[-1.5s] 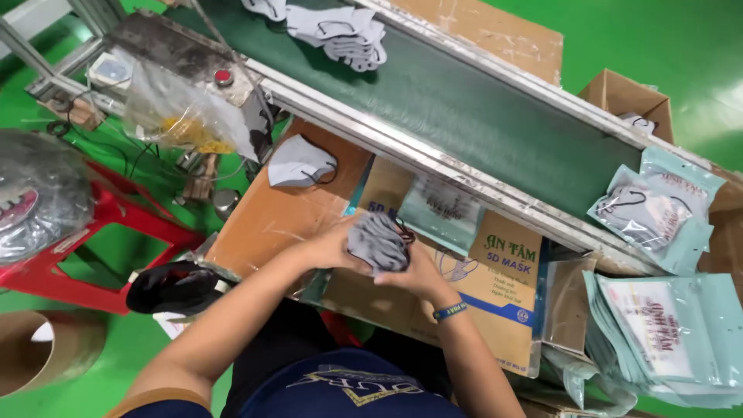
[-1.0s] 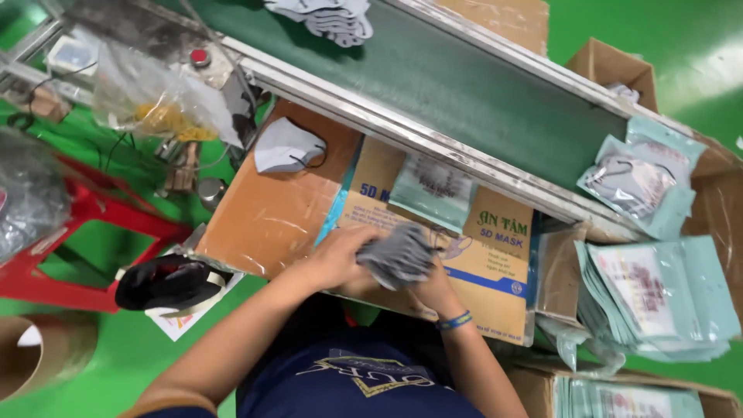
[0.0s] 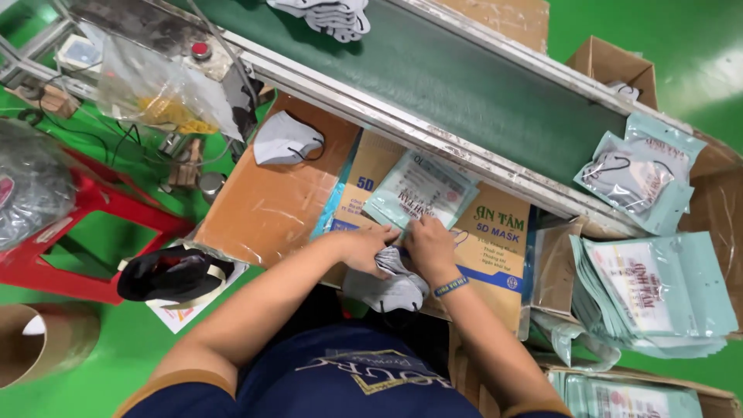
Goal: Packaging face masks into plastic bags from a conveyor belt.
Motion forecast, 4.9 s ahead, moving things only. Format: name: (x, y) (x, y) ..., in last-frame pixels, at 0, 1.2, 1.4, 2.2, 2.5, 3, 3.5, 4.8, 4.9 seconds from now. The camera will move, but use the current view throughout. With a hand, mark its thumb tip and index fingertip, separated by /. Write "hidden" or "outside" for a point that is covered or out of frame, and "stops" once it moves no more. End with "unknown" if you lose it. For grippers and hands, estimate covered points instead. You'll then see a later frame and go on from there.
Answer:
stack of grey face masks: (389, 282) (406, 221) (398, 223) (411, 310) (408, 321) (556, 225) (650, 180) stops
teal plastic mask bag: (420, 194) (455, 233) (420, 229) (414, 303) (411, 310) (559, 202) (657, 181) stops
stack of grey face masks: (331, 17) (331, 17) (331, 17) (331, 17) (331, 17) (331, 17) (319, 31) (373, 242) (339, 226)
left hand: (385, 282)/(394, 251) (394, 232)/(391, 220) (387, 240)/(386, 229) (394, 306)/(391, 291) (394, 298)/(401, 275) (434, 178)/(437, 140) (339, 57)/(341, 39) (348, 226)/(351, 215) (334, 221)/(334, 210)
right hand: (411, 234)/(414, 229) (399, 236)/(413, 203) (391, 253)/(399, 220) (414, 297)/(410, 281) (424, 295)/(417, 286) (629, 215)/(627, 212) (534, 255)/(537, 240) (415, 283)/(411, 284) (426, 286)/(419, 287)

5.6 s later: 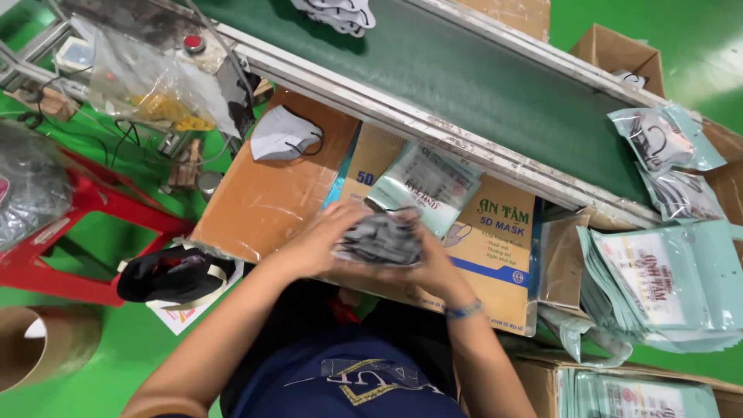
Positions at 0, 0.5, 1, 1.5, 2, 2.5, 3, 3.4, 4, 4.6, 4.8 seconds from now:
stack of grey face masks: (378, 239) (378, 255) (396, 260) (398, 263) (395, 266) (389, 211) (421, 208) (416, 318) (428, 321) (445, 309) (443, 307)
teal plastic mask bag: (426, 188) (426, 188) (426, 188) (433, 187) (426, 174) (457, 208) (442, 214) (412, 307) (428, 309) (449, 298) (447, 296)
left hand: (363, 260)/(370, 218) (371, 267)/(375, 222) (368, 300)/(376, 248) (388, 267)/(410, 217) (400, 265)/(410, 237) (393, 211)/(398, 200) (399, 232)/(408, 218) (416, 309)/(426, 299) (414, 296)/(412, 263) (418, 293)/(418, 281) (418, 286)/(414, 276)
right hand: (388, 269)/(403, 225) (370, 282)/(379, 241) (376, 298)/(379, 263) (418, 224)/(423, 224) (419, 199)/(415, 186) (420, 210)/(423, 192) (400, 243)/(409, 207) (421, 289)/(421, 256) (429, 291)/(425, 284) (461, 287)/(455, 285) (475, 289)/(468, 284)

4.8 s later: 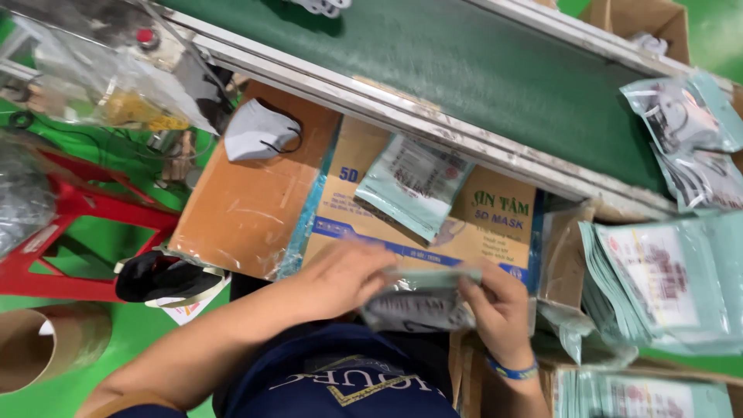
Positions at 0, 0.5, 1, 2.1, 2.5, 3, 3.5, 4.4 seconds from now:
stack of grey face masks: (416, 311) (582, 138) stops
teal plastic mask bag: (418, 300) (575, 127) stops
stack of grey face masks: (319, 6) (319, 6) outside (366, 221) (387, 236) (325, 233) (389, 262) (391, 197)
teal plastic mask bag: (414, 185) (414, 185) (414, 185) (414, 185) (414, 185) (414, 185) (416, 173) (433, 204)
left hand: (398, 284)/(393, 274) (403, 41)/outside outside (355, 249)/(354, 188) (366, 256)/(370, 215) (318, 242)/(333, 226) (388, 259)/(405, 207) (391, 204)/(391, 195)
right hand: (460, 283)/(454, 279) (627, 222)/(630, 207) unknown

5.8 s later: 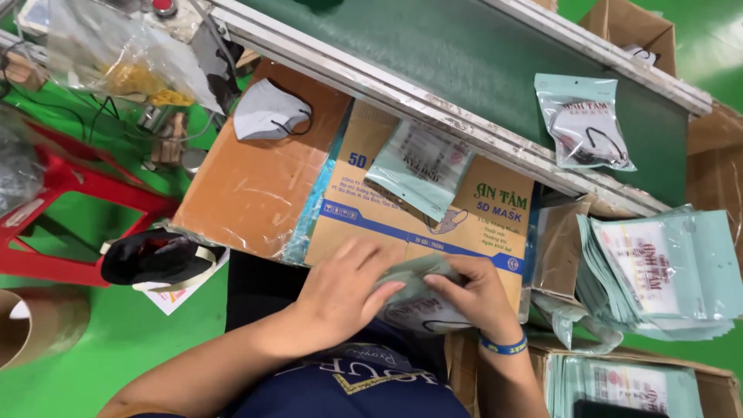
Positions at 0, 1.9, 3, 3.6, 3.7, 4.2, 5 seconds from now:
stack of grey face masks: (420, 311) (570, 116) stops
teal plastic mask bag: (418, 297) (560, 115) stops
stack of grey face masks: hidden outside (363, 239) (368, 268) (331, 279) (382, 256) (365, 221)
teal plastic mask bag: (420, 168) (420, 168) (420, 168) (420, 168) (420, 168) (423, 167) (391, 243)
left hand: (399, 290)/(398, 269) outside (352, 251)/(364, 202) (343, 275)/(349, 229) (321, 265)/(340, 237) (383, 253)/(401, 209) (370, 212)/(382, 193)
right hand: (427, 283)/(423, 272) (461, 261)/(470, 244) (369, 253)/(402, 193) (356, 288)/(366, 246) (395, 237)/(390, 226) (416, 198)/(420, 190) (429, 196)/(423, 186)

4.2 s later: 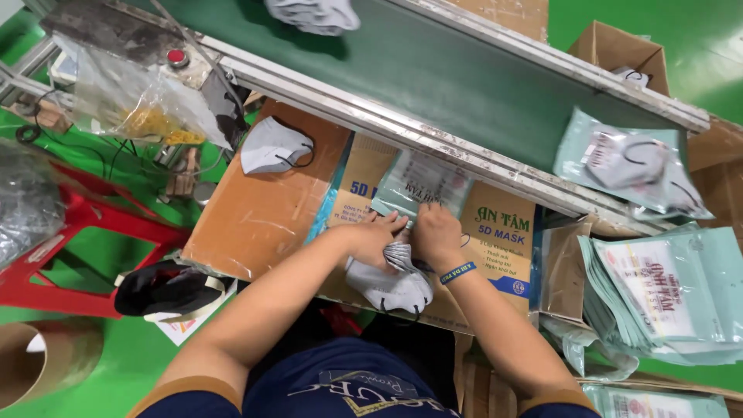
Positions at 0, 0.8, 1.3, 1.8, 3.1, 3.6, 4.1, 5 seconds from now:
stack of grey face masks: (390, 279) (374, 239) (392, 234) (403, 324) (581, 184) (596, 164) stops
teal plastic mask bag: (423, 189) (407, 244) (368, 238) (393, 308) (603, 167) (609, 157) stops
stack of grey face masks: (313, 14) (313, 14) (313, 14) (313, 14) (313, 14) (309, 48) (385, 115) (361, 247)
left hand: (392, 278)/(407, 235) (377, 236)/(387, 217) (377, 249)/(390, 239) (384, 305)/(387, 281) (358, 133)/(362, 117) (315, 61)/(317, 56) (374, 139)/(363, 86) (354, 277)/(360, 198)
right hand: (421, 223)/(424, 215) (431, 217)/(425, 209) (365, 271)/(363, 236) (412, 297)/(408, 284) (692, 223)/(685, 203) (541, 275)/(547, 261) (351, 239)/(401, 175) (361, 281)/(380, 216)

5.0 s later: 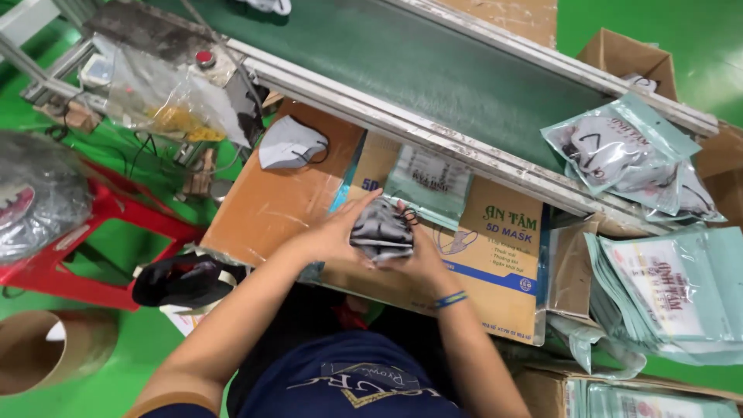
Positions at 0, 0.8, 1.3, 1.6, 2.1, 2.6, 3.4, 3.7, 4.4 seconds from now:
stack of grey face masks: (382, 230) (404, 245) (415, 239) (398, 272) (393, 262) (392, 278) (370, 266) (360, 253) (399, 332)
teal plastic mask bag: (430, 183) (430, 183) (430, 183) (430, 183) (430, 183) (425, 188) (398, 238) (391, 254) (373, 336)
left hand: (372, 264)/(378, 189) (383, 276)/(382, 224) (380, 265)/(372, 260) (383, 264)/(377, 209) (372, 296)/(379, 253) (382, 288)/(404, 233) (365, 265)/(379, 242) (369, 243)/(369, 228) (434, 322)/(436, 302)
right hand: (378, 270)/(396, 208) (400, 270)/(404, 247) (409, 269)/(413, 247) (397, 284)/(397, 258) (390, 280)/(387, 264) (412, 239)/(412, 235) (424, 217)/(410, 211) (409, 235)/(404, 219) (431, 328)/(423, 284)

